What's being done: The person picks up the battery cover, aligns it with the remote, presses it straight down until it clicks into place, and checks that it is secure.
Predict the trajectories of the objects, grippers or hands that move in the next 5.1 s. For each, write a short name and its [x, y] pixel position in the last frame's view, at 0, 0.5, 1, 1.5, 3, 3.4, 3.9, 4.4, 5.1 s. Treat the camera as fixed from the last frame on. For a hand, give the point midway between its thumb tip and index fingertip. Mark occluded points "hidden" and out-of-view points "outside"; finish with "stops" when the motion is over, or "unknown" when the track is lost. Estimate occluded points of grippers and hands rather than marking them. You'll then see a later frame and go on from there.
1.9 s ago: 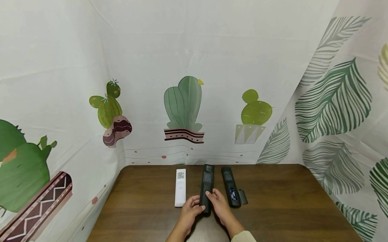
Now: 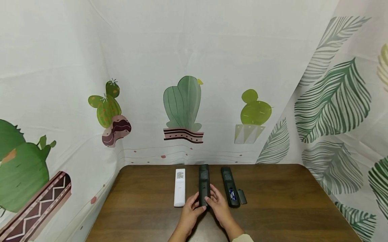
left hand: [204, 200] [204, 200] [204, 200] [205, 200] [204, 201] [204, 202] [205, 202] [205, 202] [212, 201]
right hand: [209, 191] [209, 193] [209, 192] [209, 192] [209, 194] [209, 194] [210, 194] [213, 192] [223, 190]

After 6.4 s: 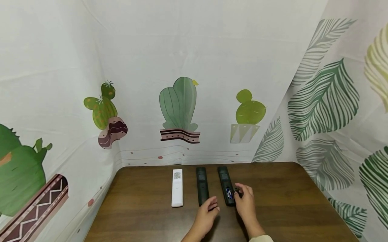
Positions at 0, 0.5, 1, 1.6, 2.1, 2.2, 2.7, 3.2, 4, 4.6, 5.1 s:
black battery cover: [238, 191] [239, 193] [238, 193] [238, 192] [237, 193] [237, 193] [237, 193] [236, 193] [235, 194] [234, 194] [231, 194]
left hand: [220, 203] [221, 204] [224, 204] [227, 203] [227, 203] [227, 203] [226, 202] [227, 200] [228, 199] [228, 202] [225, 203]

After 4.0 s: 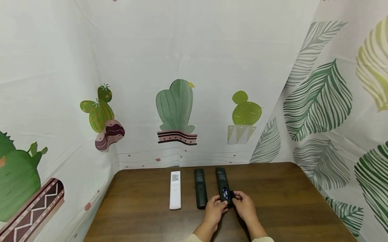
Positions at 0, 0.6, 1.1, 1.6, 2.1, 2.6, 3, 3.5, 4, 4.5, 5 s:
black remote control: [224, 187] [222, 186] [219, 187] [215, 186] [208, 185] [205, 184] stops
black battery cover: [233, 195] [231, 195] [229, 195] [224, 194] [219, 193] [218, 192] [218, 190] [215, 187] [210, 189] [206, 193] [205, 193]
left hand: [226, 200] [226, 203] [223, 204] [217, 203] [213, 203] [208, 199] [207, 197] stops
right hand: [236, 197] [234, 197] [231, 196] [226, 196] [220, 194] [220, 190] [219, 189] [217, 187] [211, 188] [208, 190] [207, 191]

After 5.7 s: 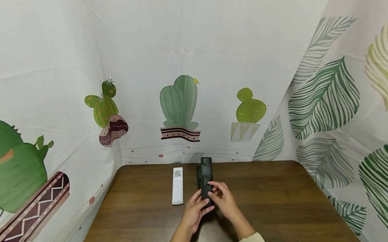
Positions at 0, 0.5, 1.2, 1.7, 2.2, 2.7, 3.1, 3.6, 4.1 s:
black remote control: [207, 180] [208, 181] [210, 182] [211, 183] [212, 184] [212, 184] [210, 183] [212, 182] [217, 180]
black battery cover: [207, 190] [208, 191] [210, 194] [210, 195] [212, 195] [211, 196] [210, 195] [212, 194] [216, 192]
right hand: [210, 189] [211, 189] [213, 183] [213, 184] [213, 185] [214, 186] [214, 187] [216, 185] [222, 184]

